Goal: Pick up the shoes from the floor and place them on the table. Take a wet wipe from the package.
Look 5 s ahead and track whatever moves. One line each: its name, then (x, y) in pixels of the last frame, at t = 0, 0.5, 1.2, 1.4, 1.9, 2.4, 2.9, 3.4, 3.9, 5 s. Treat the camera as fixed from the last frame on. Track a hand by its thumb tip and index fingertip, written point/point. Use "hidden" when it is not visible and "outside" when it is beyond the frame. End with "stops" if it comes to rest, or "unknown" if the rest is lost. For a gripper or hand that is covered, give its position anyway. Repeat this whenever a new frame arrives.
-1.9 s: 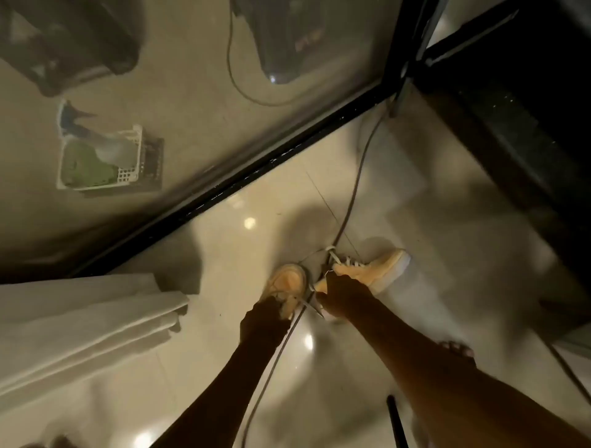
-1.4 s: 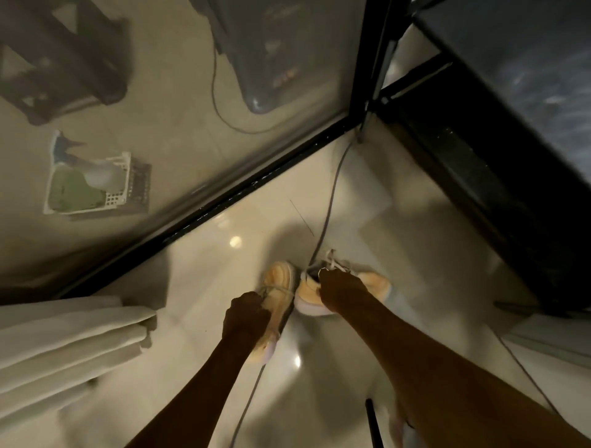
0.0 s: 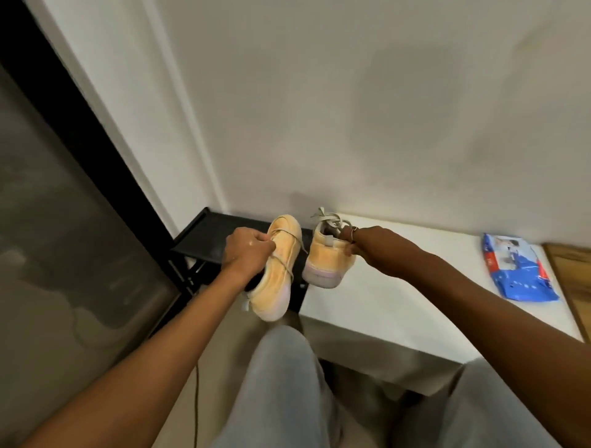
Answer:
peach lace-up sneaker: (276, 270) (361, 280) (368, 284) (369, 283) (366, 274) stops
peach lace-up sneaker: (330, 254) (424, 278) (432, 285) (434, 285) (436, 284) (439, 282) (438, 279) (437, 278) stops
left hand: (270, 244)/(272, 248) (359, 256)/(362, 263) (381, 260)/(382, 265) (383, 261)/(383, 268) (419, 266)/(416, 266) (432, 271)/(424, 267) (430, 273)/(429, 264) (431, 275)/(431, 267) (431, 272)/(432, 265) (441, 269)/(435, 269)
right hand: (350, 246)/(344, 243) (445, 287)/(434, 279) (451, 303)/(445, 296) (451, 308)/(442, 293) (471, 290)/(460, 275) (521, 275)/(521, 259) (511, 260)/(511, 258) (504, 254)/(512, 255) (507, 259)/(507, 255) (482, 256)/(463, 250)

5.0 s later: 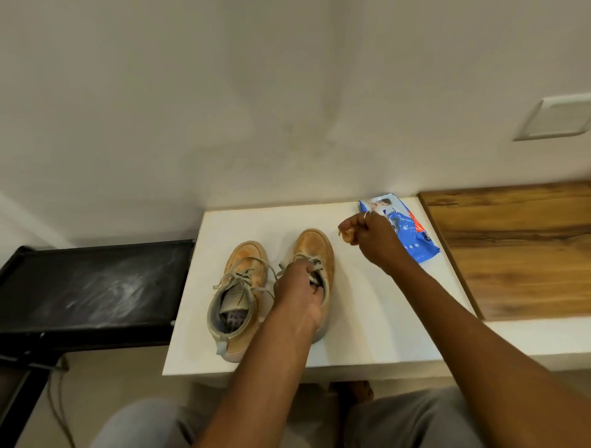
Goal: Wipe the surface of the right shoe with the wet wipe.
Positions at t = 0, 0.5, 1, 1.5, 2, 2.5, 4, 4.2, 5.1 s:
peach lace-up sneaker: (311, 277) (313, 274) (310, 273) (305, 297) stops
small crumpled orange-tinted wipe: (347, 236) (332, 245) (325, 247) (312, 257) (304, 272) (298, 262) (309, 271) (302, 277) (303, 257)
left hand: (316, 267)/(313, 265) (310, 248)/(317, 253) (314, 257)/(318, 258) (307, 289)/(312, 286) (311, 288)/(317, 285) (310, 291)/(314, 288) stops
right hand: (362, 232)/(342, 230) (341, 240)/(330, 235) (324, 250)/(320, 240) (317, 256)/(313, 248) (305, 270)/(314, 265) (299, 260)/(303, 257) (308, 268)/(316, 257) (300, 276)/(310, 270) (302, 257)/(313, 256)

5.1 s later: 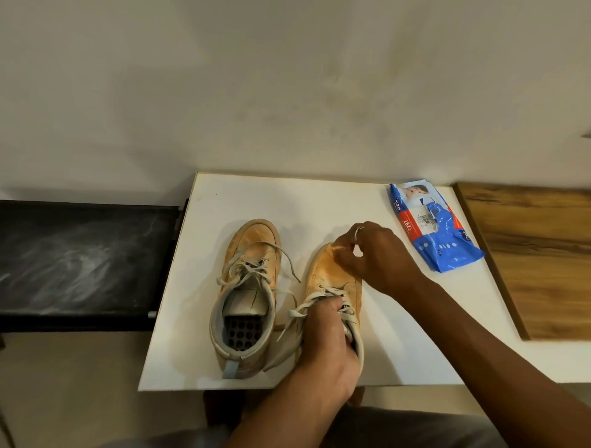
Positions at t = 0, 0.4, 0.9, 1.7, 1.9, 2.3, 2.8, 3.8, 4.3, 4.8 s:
small crumpled orange-tinted wipe: (333, 249) (334, 275) (341, 267) (331, 268) (322, 259) (318, 267) (328, 251) (322, 268) (324, 261) (331, 254)
right hand: (334, 250)/(345, 248) (334, 272)/(343, 262) (339, 268)/(348, 258) (330, 267)/(338, 261) (324, 259)/(333, 260) (321, 266)/(330, 268) (329, 250)/(338, 251) (325, 266)/(328, 263) (328, 259)/(334, 258) (335, 251)/(335, 246)

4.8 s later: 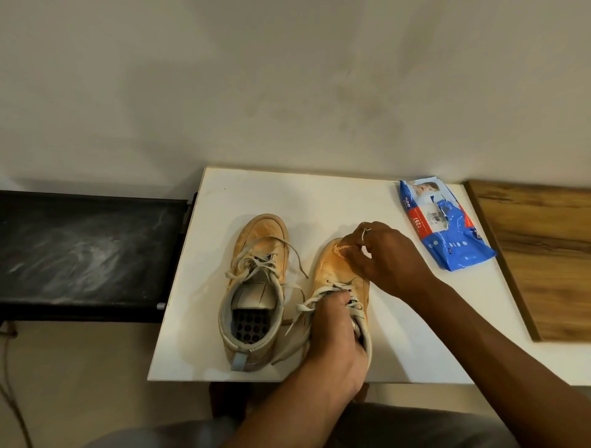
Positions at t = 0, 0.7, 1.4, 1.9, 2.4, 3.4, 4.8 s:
small crumpled orange-tinted wipe: (340, 249) (341, 262) (345, 271) (346, 276) (350, 275) (343, 255) (334, 253)
right hand: (344, 246)/(344, 242) (343, 258)/(351, 250) (345, 267)/(354, 256) (348, 268)/(354, 255) (352, 267)/(354, 255) (345, 253)/(350, 246) (340, 249)/(343, 243)

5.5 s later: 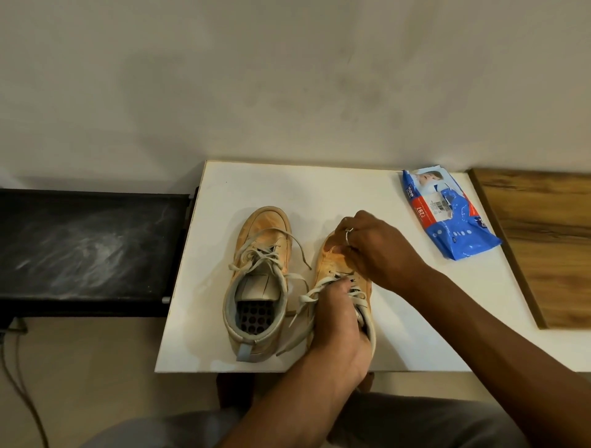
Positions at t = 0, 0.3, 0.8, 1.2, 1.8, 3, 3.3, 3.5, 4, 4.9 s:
peach lace-up sneaker: (343, 288) (343, 289) (343, 289) (345, 287) (339, 296) (357, 292) stops
small crumpled orange-tinted wipe: (328, 250) (328, 253) (357, 236) (371, 240) (367, 257) (378, 263) (380, 271) (372, 300) (371, 284) (365, 276)
left hand: (351, 277)/(355, 279) (350, 277)/(354, 278) (353, 275)/(351, 276) (345, 267)/(354, 270) (392, 318)/(358, 299) (362, 277)/(362, 273) (356, 269)/(362, 273) (352, 271)/(361, 274) (331, 252)/(360, 267) (331, 254)/(360, 266)
right hand: (339, 251)/(334, 246) (338, 254)/(333, 249) (363, 231)/(358, 225) (376, 235)/(370, 227) (367, 253)/(367, 249) (382, 263)/(380, 259) (382, 270)/(381, 265) (377, 301)/(375, 295) (376, 281)/(376, 280) (368, 276)/(370, 268)

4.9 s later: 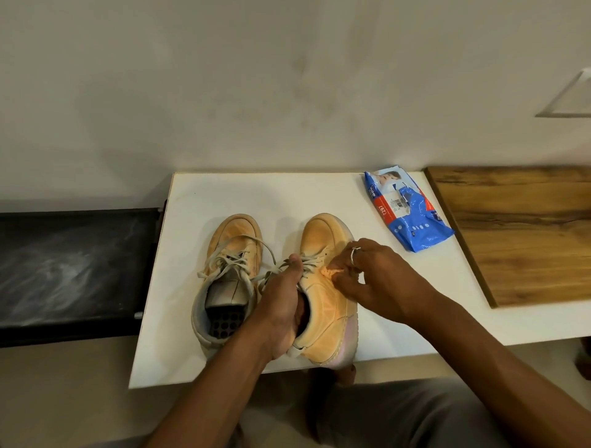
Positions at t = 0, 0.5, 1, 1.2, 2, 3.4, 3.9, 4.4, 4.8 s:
small crumpled orange-tinted wipe: (330, 273) (326, 279) (314, 284) (324, 273) (326, 265) (330, 241) (328, 285) (328, 287) (339, 264)
left hand: (297, 255)/(325, 265) (297, 256)/(324, 266) (296, 256)/(325, 268) (300, 256)/(324, 267) (301, 255)/(318, 266) (315, 261)/(329, 275) (304, 259)/(321, 268) (308, 262)/(321, 270) (320, 258)/(327, 265)
right hand: (332, 273)/(335, 265) (330, 278)/(332, 276) (320, 286)/(311, 277) (328, 272)/(325, 264) (328, 265)/(334, 262) (331, 236)/(339, 233) (330, 284)/(334, 285) (331, 286)/(338, 283) (344, 268)/(348, 261)

